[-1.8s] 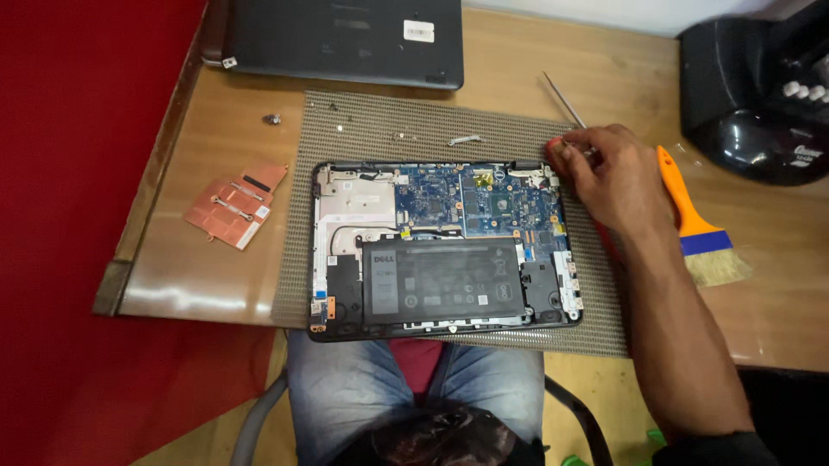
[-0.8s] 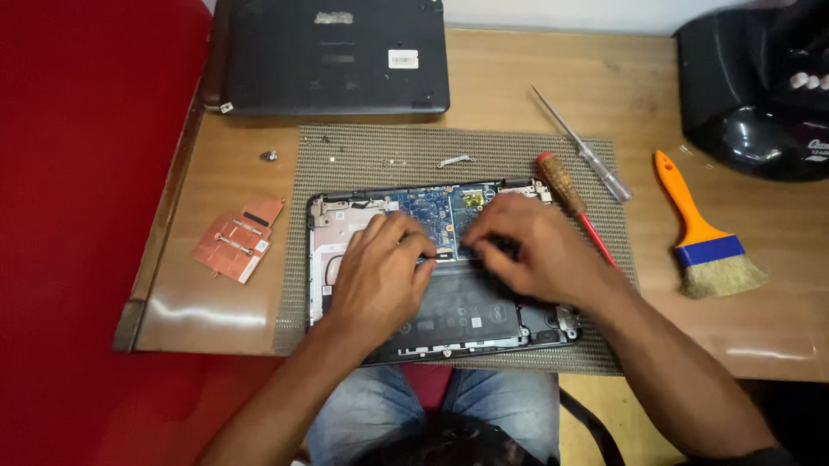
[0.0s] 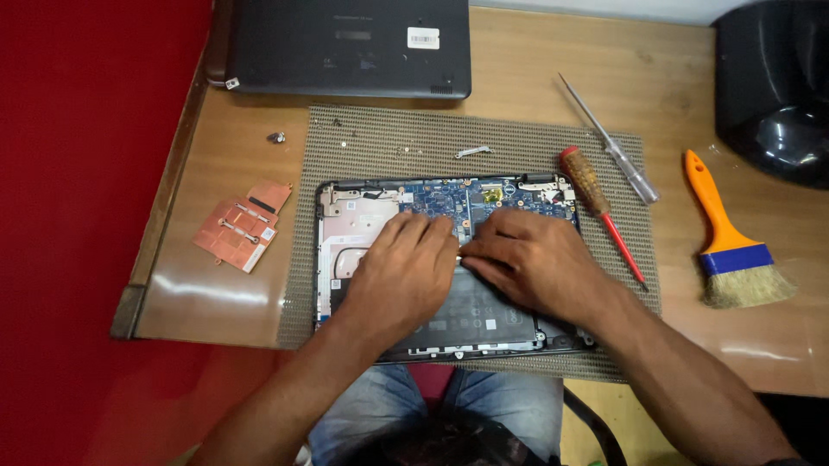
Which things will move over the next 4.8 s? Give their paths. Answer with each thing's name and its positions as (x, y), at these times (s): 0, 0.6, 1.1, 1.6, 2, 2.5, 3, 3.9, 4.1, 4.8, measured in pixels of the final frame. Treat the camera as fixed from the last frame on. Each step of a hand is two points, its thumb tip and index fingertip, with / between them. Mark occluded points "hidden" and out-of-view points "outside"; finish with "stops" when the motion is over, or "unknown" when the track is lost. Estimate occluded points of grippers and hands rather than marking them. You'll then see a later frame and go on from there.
left hand: (449, 241)/(447, 245) (452, 237)/(451, 242) (452, 241)/(450, 243) (448, 245)/(448, 246) (453, 242)/(449, 245) (452, 248)/(452, 246) (450, 247)/(444, 247) (435, 299)/(437, 273) (438, 330)/(435, 264) (430, 347)/(425, 249)
right hand: (468, 259)/(468, 257) (464, 254)/(469, 255) (465, 251)/(473, 256) (470, 249)/(474, 248) (467, 253)/(470, 252) (461, 259)/(473, 259) (486, 230)/(486, 229) (480, 259)/(478, 248) (495, 238)/(495, 230) (502, 233)/(500, 223)

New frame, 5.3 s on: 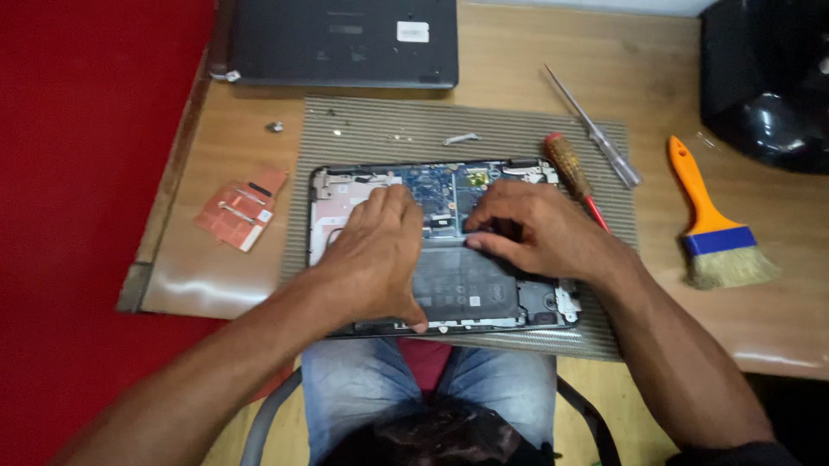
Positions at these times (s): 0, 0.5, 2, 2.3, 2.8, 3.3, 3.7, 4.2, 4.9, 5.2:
black Dell laptop battery: (438, 283) (437, 278) (304, 49) (314, 39) (312, 44) (310, 37) stops
red and amber screwdriver: (579, 185) (579, 185) (579, 185) (579, 185) (579, 185) (579, 185) (582, 172) (595, 78) (492, 59) (486, 56)
left hand: (420, 336)/(411, 218) (420, 331)/(419, 228) (263, 36)/(275, 27) (276, 14)/(276, 7) (296, 30)/outside (344, 131)/(342, 108) (357, 168)/(369, 157) (450, 134)/(464, 120) (472, 143)/(479, 146) (468, 139)/(474, 147)
right hand: (468, 245)/(466, 230) (467, 256)/(467, 243) (603, 118)/(600, 104) (690, 88)/(694, 78) (673, 96)/(671, 89) (611, 179)/(625, 155) (574, 203)/(586, 174) (575, 133)/(589, 102) (479, 120)/(507, 87) (474, 113)/(507, 85)

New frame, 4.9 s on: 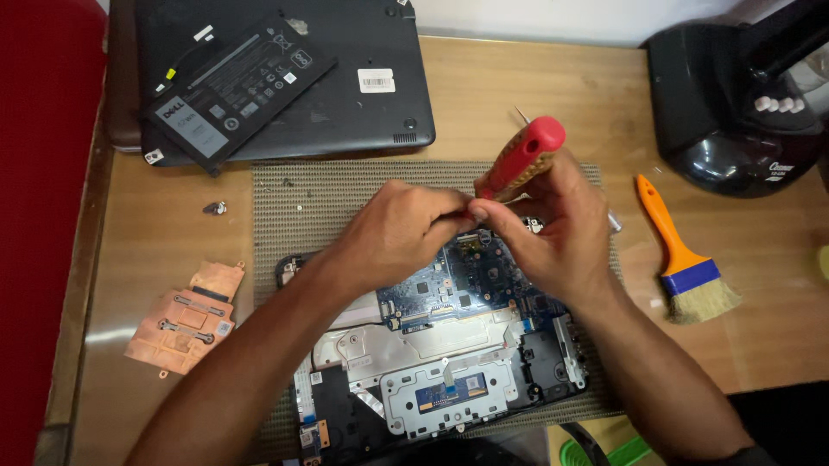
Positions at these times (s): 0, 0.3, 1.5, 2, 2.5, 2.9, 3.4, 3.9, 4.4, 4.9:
red and amber screwdriver: (510, 171) (504, 170) (431, 83) (476, 154) (458, 114) (471, 78) (501, 115) (505, 120) (499, 136) (474, 122)
left hand: (466, 226)/(473, 225) (461, 223)/(467, 228) (428, 192)/(444, 195) (466, 248)/(439, 223) (442, 198)/(433, 191) (461, 184)/(481, 184) (474, 210)/(493, 207) (471, 211)/(491, 210) (453, 215)/(461, 227) (463, 219)/(470, 214)
right hand: (476, 206)/(505, 170) (472, 202)/(509, 172) (510, 257)/(478, 235) (509, 247)/(484, 229) (510, 247)/(483, 229) (539, 179)/(575, 81) (512, 192)/(563, 100) (502, 194)/(557, 108) (458, 201)/(543, 126) (471, 198)/(494, 101)

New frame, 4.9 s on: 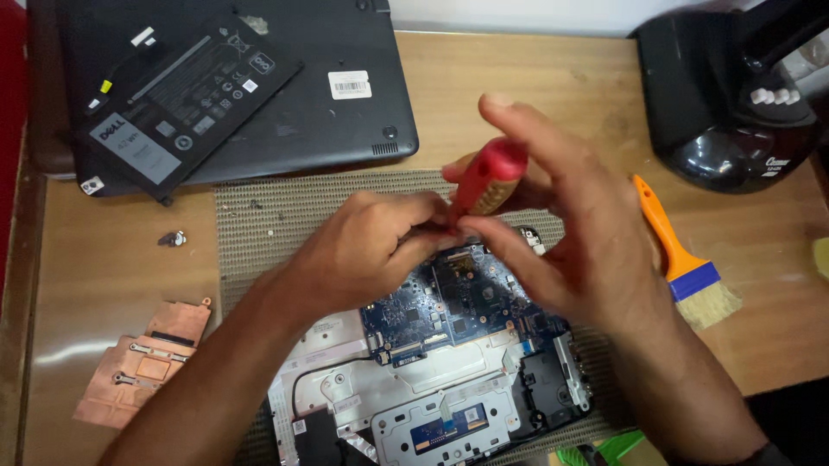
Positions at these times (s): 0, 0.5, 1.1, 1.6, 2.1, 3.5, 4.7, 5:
red and amber screwdriver: (481, 189) (469, 212) (496, 192) (493, 202) (501, 202) (528, 199) (560, 166) (492, 187)
left hand: (454, 242)/(461, 233) (463, 249)/(457, 251) (471, 253)/(447, 238) (477, 251)/(449, 253) (461, 259)/(444, 254) (438, 256)/(436, 251) (372, 193)/(391, 186) (466, 263)/(467, 192)
right hand: (463, 227)/(487, 118) (462, 236)/(450, 165) (457, 229)/(498, 124) (461, 245)/(474, 196) (449, 241)/(477, 156) (487, 234)/(487, 196) (506, 214)/(522, 178) (458, 243)/(465, 203)

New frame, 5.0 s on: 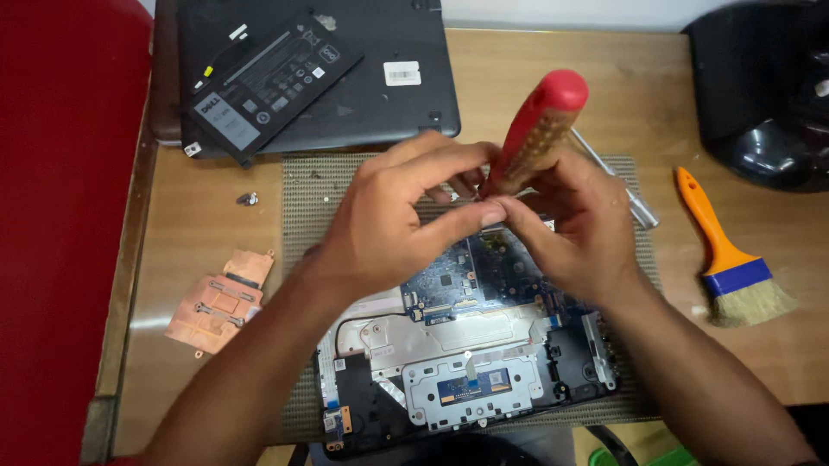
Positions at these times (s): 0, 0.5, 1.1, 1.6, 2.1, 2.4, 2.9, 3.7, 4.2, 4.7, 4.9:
red and amber screwdriver: (523, 150) (436, 167) (420, 176) (416, 178) (414, 169) (409, 171) (415, 172) (421, 167) (436, 191) (448, 191) (455, 186)
left hand: (495, 212)/(500, 152) (434, 213)/(438, 164) (409, 215)/(420, 175) (401, 215)/(414, 184) (421, 209)/(400, 150) (407, 209)/(411, 157) (426, 229)/(424, 199) (421, 227)/(414, 193) (382, 235)/(384, 243) (392, 240)/(402, 241) (393, 241)/(399, 245)
right hand: (491, 204)/(500, 169) (429, 218)/(439, 191) (407, 216)/(417, 187) (405, 216)/(417, 193) (401, 223)/(395, 211) (396, 221)/(408, 235) (405, 194)/(403, 124) (386, 226)/(393, 179) (411, 231)/(393, 177) (419, 225)/(406, 194) (423, 223)/(411, 191)

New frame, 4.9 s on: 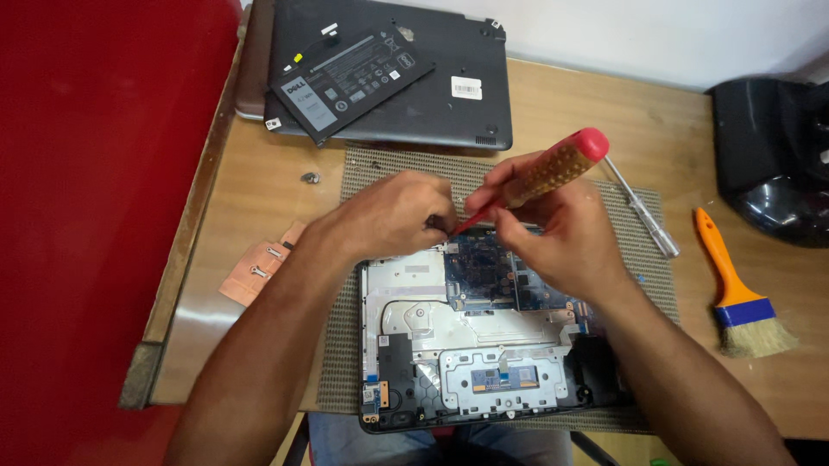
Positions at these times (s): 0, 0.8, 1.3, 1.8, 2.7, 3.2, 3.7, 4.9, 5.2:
red and amber screwdriver: (528, 185) (542, 169) (545, 193) (537, 237) (533, 243) (530, 244) (531, 241) (529, 251) (510, 241)
left hand: (444, 235)/(447, 240) (462, 206)/(459, 200) (459, 193)/(470, 188) (457, 192)/(468, 190) (462, 190)/(472, 187) (471, 190)/(483, 183) (549, 268)/(569, 207) (491, 283)/(502, 272) (497, 282)/(492, 267)
right hand: (491, 215)/(487, 184) (501, 189)/(509, 162) (502, 230)/(516, 197) (498, 271)/(507, 238) (494, 275)/(504, 242) (492, 277)/(499, 250) (502, 281)/(507, 270) (563, 279)/(544, 184) (512, 271)/(530, 193)

